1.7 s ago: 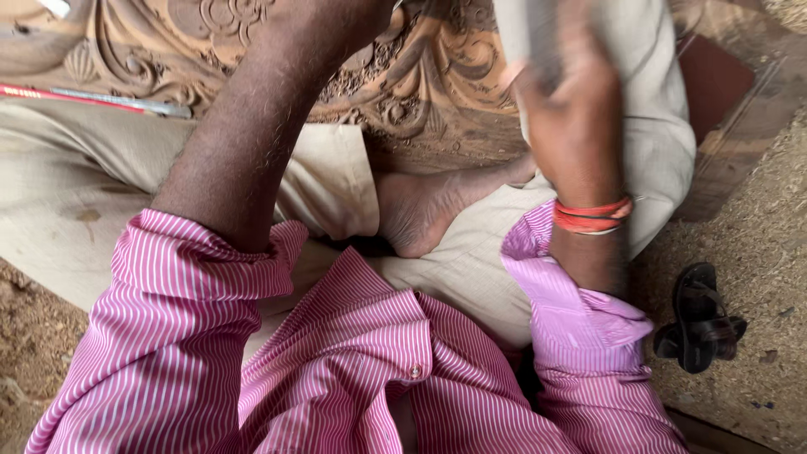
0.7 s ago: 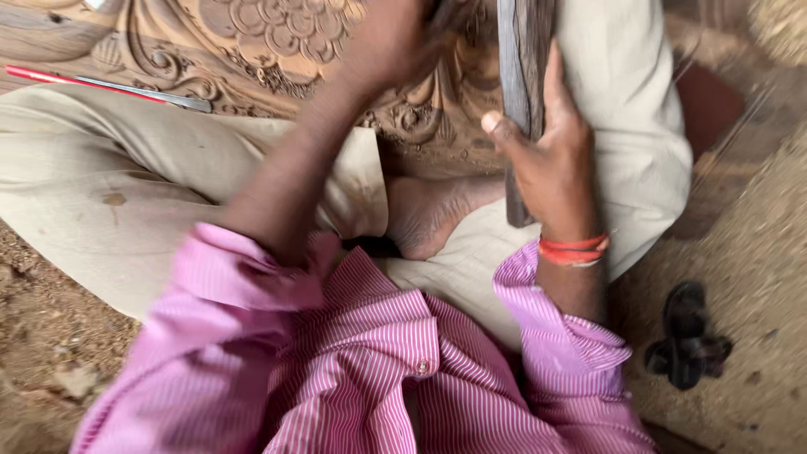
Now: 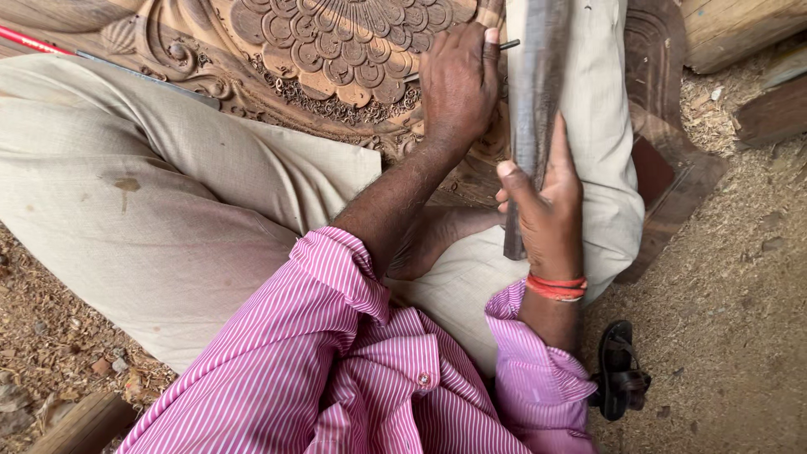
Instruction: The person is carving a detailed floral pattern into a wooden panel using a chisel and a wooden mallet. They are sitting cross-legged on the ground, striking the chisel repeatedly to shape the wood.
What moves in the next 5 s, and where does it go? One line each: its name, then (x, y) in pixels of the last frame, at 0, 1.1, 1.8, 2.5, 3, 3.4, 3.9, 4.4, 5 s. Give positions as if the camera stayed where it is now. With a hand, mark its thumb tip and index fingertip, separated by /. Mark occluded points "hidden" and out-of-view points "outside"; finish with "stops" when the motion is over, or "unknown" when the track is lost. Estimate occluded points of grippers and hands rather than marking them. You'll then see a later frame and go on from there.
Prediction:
flat dark wooden mallet: (535, 107) (537, 114) (530, 123) (523, 130) (549, 144) (539, 155) (535, 159) (493, 143) (493, 149)
thin metal chisel: (464, 61) (457, 62) (461, 71) (460, 72) (455, 83) (450, 85) (444, 81) (446, 83) (357, 43)
left hand: (492, 33)/(483, 34) (488, 43)/(483, 62) (494, 52)/(491, 61) (496, 61)/(488, 79) (491, 65)/(476, 90) (485, 77)/(467, 98) (485, 80)/(462, 100) (484, 89)/(464, 100) (470, 91)/(450, 89)
right hand: (508, 166)/(568, 113) (497, 181)/(571, 124) (482, 183)/(562, 136) (481, 186)/(552, 147) (487, 188)/(558, 161) (475, 193)/(546, 169) (463, 194)/(533, 167) (447, 192)/(517, 160) (450, 199)/(516, 162)

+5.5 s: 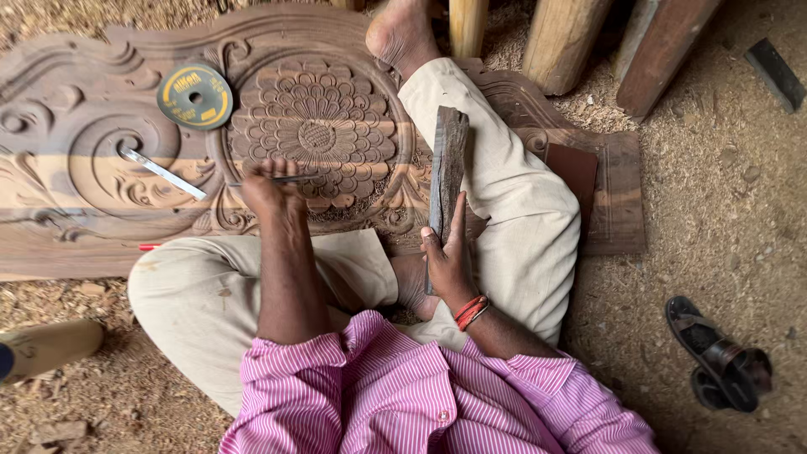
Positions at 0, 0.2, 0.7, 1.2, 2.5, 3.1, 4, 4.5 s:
flat dark wooden mallet: (444, 192) (443, 198) (483, 171) (516, 163) (420, 45) (377, 57) (387, 36) (394, 42)
thin metal chisel: (274, 180) (276, 169) (264, 132) (275, 115) (330, 105) (331, 98) (336, 82) (343, 86)
left hand: (245, 174)/(258, 167) (261, 165)/(259, 155) (273, 129)/(264, 121) (269, 103)/(261, 91) (345, 115)/(326, 105) (347, 100)/(331, 96) (346, 100)/(337, 92) (351, 103)/(339, 95)
right hand: (425, 232)/(466, 193) (425, 232)/(465, 194) (444, 222)/(468, 184) (469, 202)/(479, 192) (424, 80)/(443, 38) (389, 91)/(398, 29) (395, 74)/outside (414, 64)/(414, 36)

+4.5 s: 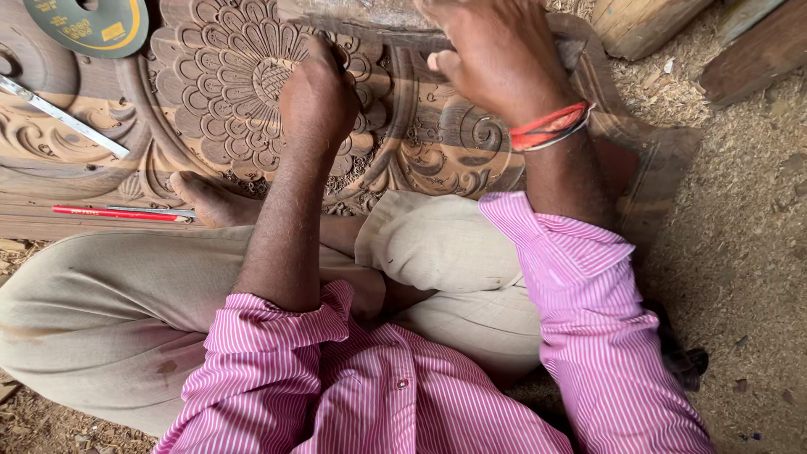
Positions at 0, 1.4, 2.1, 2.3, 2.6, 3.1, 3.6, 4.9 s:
flat dark wooden mallet: (410, 18) (442, 47) (459, 38) (450, 55) (441, 60) (479, 79) (473, 79) (465, 107)
thin metal chisel: (330, 48) (357, 49) (364, 47) (363, 43) (366, 46) (377, 56) (383, 60) (395, 75)
left hand: (339, 71)/(324, 59) (355, 83)/(343, 59) (365, 83)/(349, 59) (379, 87)/(351, 62) (378, 88)/(355, 63) (374, 88)/(361, 67) (364, 86)/(366, 69) (369, 100)/(380, 84)
right hand: (433, 53)/(438, 13) (452, 81)/(453, 5) (451, 81)/outside (459, 89)/outside (459, 111)/(469, 18) (462, 118)/(500, 36) (464, 121)/(494, 35) (460, 153)/(496, 86)

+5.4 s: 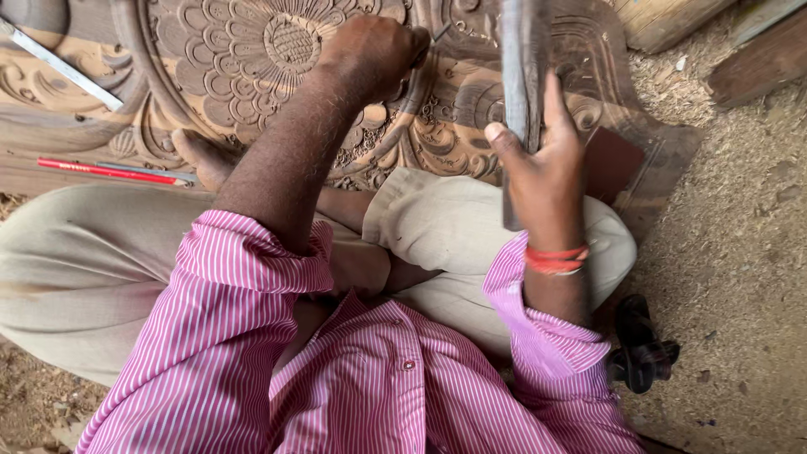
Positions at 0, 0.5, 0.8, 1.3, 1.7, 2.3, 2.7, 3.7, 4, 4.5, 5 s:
flat dark wooden mallet: (523, 88) (479, 105) (470, 98) (478, 108) (480, 102) (459, 121) (472, 127) (472, 137) (468, 142) (494, 156) (473, 163)
thin metal chisel: (422, 48) (420, 55) (415, 63) (421, 90) (422, 92) (416, 103) (421, 103) (421, 105) (421, 103) (425, 108) (417, 106)
left hand: (394, 63)/(407, 50) (401, 72)/(408, 57) (433, 53)/(434, 52) (436, 72)/(436, 74) (434, 78)/(434, 74) (437, 82)/(438, 81) (440, 91)/(443, 87) (448, 94)/(449, 100) (450, 99)/(449, 105) (452, 105)/(447, 115) (452, 108)/(445, 111)
right hand: (483, 128)/(546, 71) (467, 160)/(515, 96) (452, 166)/(500, 92) (467, 158)/(513, 90) (454, 163)/(512, 99) (443, 170)/(500, 119) (448, 164)/(504, 124) (459, 164)/(504, 134) (455, 170)/(499, 140) (461, 171)/(506, 148) (460, 173)/(497, 147)

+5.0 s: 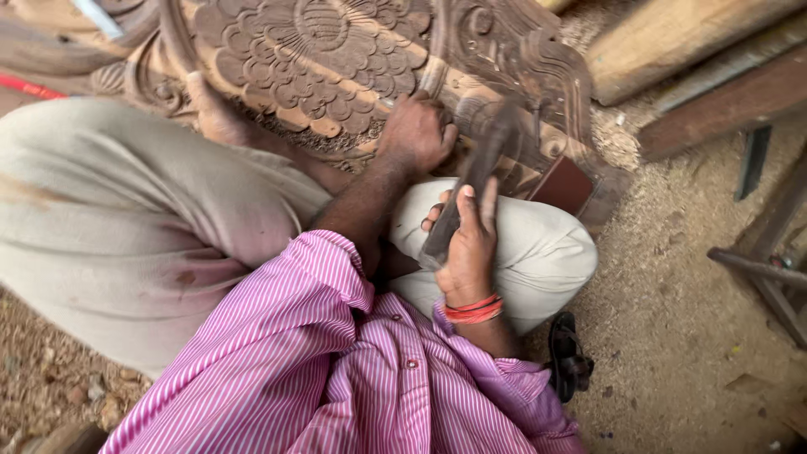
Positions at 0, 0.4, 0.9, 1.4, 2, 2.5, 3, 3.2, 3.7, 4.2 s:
flat dark wooden mallet: (473, 184) (474, 178) (526, 173) (520, 178) (521, 170) (589, 169) (739, 135) (673, 48) (576, 40) outside
thin metal chisel: (422, 116) (428, 118) (438, 94) (343, 39) (334, 4) (399, 24) (393, 43) (390, 38) (395, 14) (405, 15)
left hand: (457, 127)/(445, 128) (455, 118)/(446, 129) (472, 100)/(456, 92) (358, 40)/(346, 23) (348, 11)/outside (425, 30)/(400, 12) (406, 47)/(396, 39) (404, 42)/(392, 29) (417, 19)/(399, 1) (423, 13)/outside
right hand: (467, 191)/(492, 174) (472, 202)/(496, 175) (527, 186)/(530, 162) (511, 193)/(524, 160) (507, 191)/(529, 150) (545, 217)/(572, 162) (663, 179)/(679, 136) (631, 109)/(682, 54) (558, 99)/(608, 18) outside

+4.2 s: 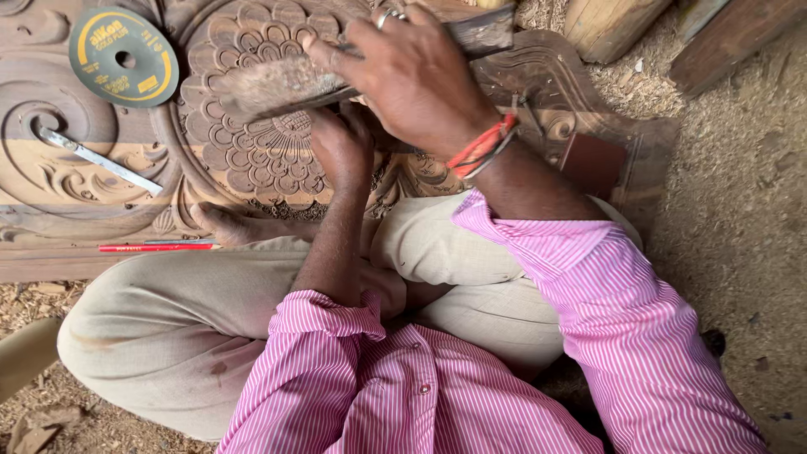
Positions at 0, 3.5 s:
thin metal chisel: (333, 110) (376, 93)
left hand: (346, 100)/(327, 98) (369, 84)/(366, 74)
right hand: (357, 76)/(312, 40) (484, 85)/(497, 90)

